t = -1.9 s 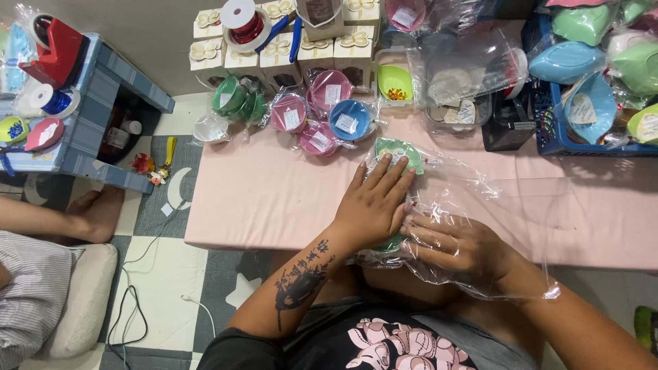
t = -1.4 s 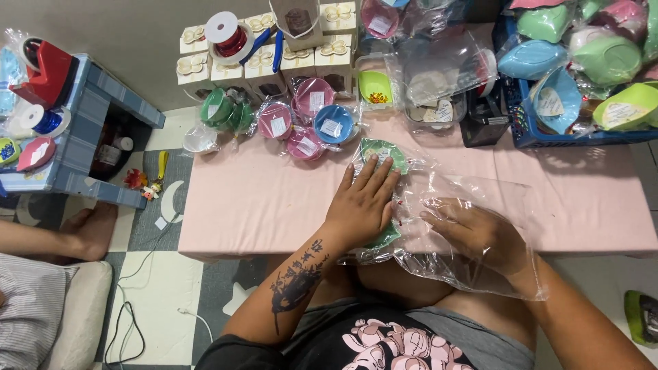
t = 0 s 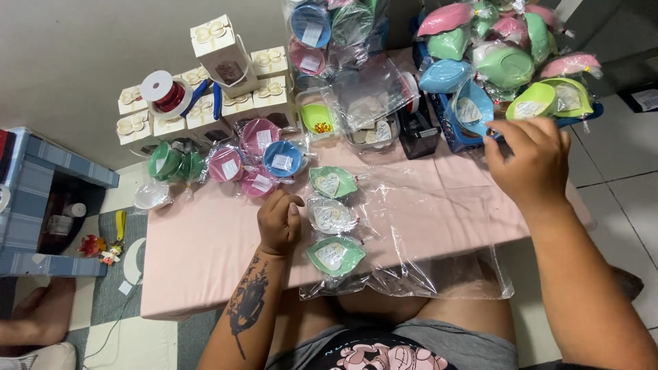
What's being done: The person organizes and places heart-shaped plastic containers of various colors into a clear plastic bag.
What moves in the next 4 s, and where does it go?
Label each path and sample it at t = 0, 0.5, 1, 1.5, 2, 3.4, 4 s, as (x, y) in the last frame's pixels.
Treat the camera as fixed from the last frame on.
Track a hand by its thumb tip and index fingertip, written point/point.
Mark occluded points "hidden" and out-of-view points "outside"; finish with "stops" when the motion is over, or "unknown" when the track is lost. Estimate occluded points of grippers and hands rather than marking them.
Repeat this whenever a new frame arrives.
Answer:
large clear plastic bag: (406, 231) (406, 231) (406, 231) (406, 231) (406, 231) (392, 224) (390, 225)
blue leaf-shaped dish: (471, 109) (469, 103) (471, 93) (516, 140) (507, 237) (369, 188) (357, 191)
left hand: (291, 204)/(301, 207) (288, 198)/(297, 203) (289, 198)/(298, 204) (289, 199)/(299, 205) (291, 200)/(298, 206) (300, 203)/(307, 192) (339, 194)/(335, 181)
right hand: (493, 138)/(492, 129) (457, 123)/(474, 111) (490, 109)/(488, 92) (499, 161)/(534, 135) (511, 263)/(509, 215) (414, 220)/(377, 178) (385, 212)/(365, 201)

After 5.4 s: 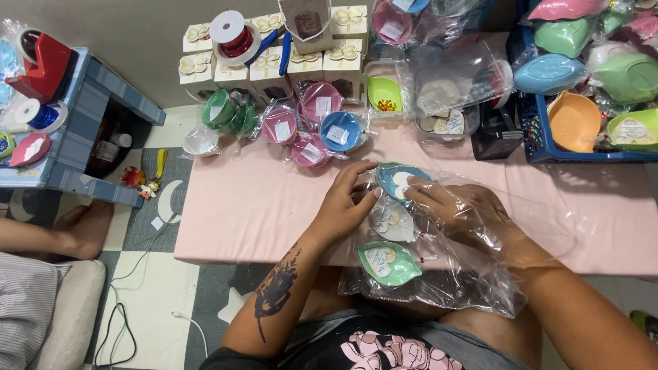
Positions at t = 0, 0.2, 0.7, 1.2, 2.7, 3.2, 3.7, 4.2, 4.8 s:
lime leaf-shaped dish: (634, 129) (634, 129) (634, 129) (634, 129) (634, 129) (634, 129) (654, 135) (597, 196) (560, 205)
left hand: (380, 191)/(379, 164) (385, 188)/(380, 161) (382, 189)/(379, 162) (396, 204)/(397, 172) (383, 198)/(391, 170) (372, 197)/(393, 179) (376, 194)/(393, 180) stops
right hand: (438, 238)/(406, 191) (424, 219)/(407, 190) (406, 208)/(394, 181) (411, 221)/(397, 190) (458, 239)/(446, 209) outside (650, 154)/(644, 154) (581, 241)/(607, 223) outside

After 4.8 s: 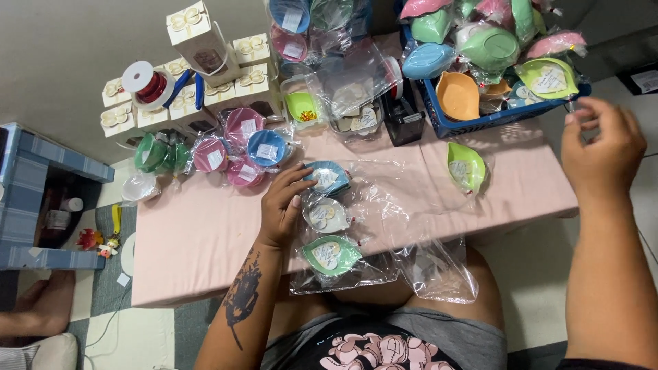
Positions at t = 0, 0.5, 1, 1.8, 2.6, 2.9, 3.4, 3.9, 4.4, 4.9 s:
mint green leaf-shaped dish: (522, 17) (522, 17) (522, 17) (535, 11) (485, 144) (499, 200) (475, 226) (415, 206) (392, 214) (357, 205)
right hand: (579, 119)/(582, 102) (576, 85)/(581, 78) (543, 44)/(546, 24) (534, 17)/outside (495, 168)/(526, 132) (511, 215)/(516, 196) (481, 244)/(478, 221) (435, 228)/(427, 199) (422, 223)/(413, 223) (388, 216)/(384, 221)

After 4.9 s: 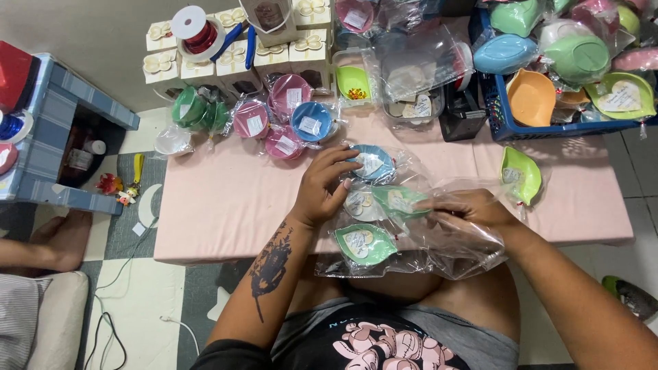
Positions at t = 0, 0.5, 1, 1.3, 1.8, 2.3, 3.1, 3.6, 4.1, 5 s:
mint green leaf-shaped dish: (401, 200) (402, 197) (384, 203) (388, 204) (384, 203) (367, 203) (352, 201) (353, 199) (360, 198) (382, 205)
left hand: (347, 182)/(363, 167) (347, 181)/(361, 166) (338, 179)/(354, 167) (410, 214)/(406, 186) (411, 198)/(420, 188) (329, 190)/(342, 163) (350, 213)/(345, 164) (355, 213)/(359, 174) (352, 209)/(362, 174) (381, 189)/(381, 157)
right hand: (433, 217)/(427, 221) (436, 217)/(425, 207) (425, 217)/(413, 216) (429, 226)/(423, 224) (420, 237)/(411, 220) (396, 240)/(380, 210) (362, 228)/(363, 217) (358, 222)/(361, 216) (367, 221)/(363, 215) (400, 219)/(388, 206)

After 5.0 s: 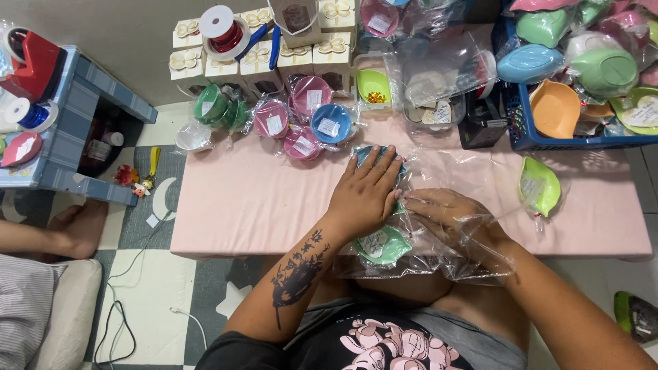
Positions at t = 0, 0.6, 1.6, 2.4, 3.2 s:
pink leaf-shaped dish: (547, 3) (547, 3) (547, 3) (547, 3) outside
right hand: (417, 222)/(404, 209) (418, 225)/(401, 203) (535, 85)/(539, 59) outside outside

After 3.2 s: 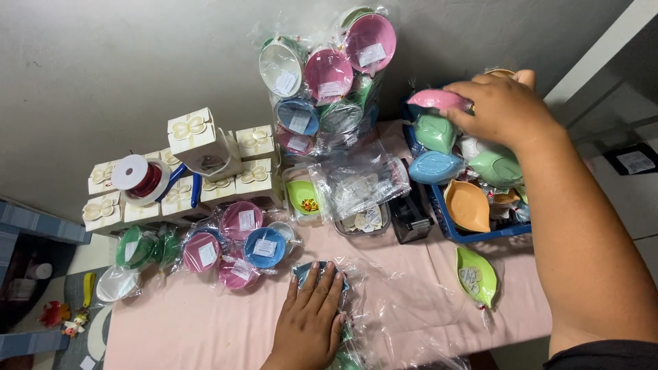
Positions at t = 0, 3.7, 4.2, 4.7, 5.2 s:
large clear plastic bag: (391, 319) (391, 319) (391, 319) (364, 328) (366, 316)
pink leaf-shaped dish: (439, 100) (392, 311) (386, 296) (389, 295) (389, 278)
right hand: (448, 112)/(448, 92) (396, 344)/(409, 324) (406, 331)/(404, 302) (410, 326)/(410, 300) (408, 310)/(406, 284)

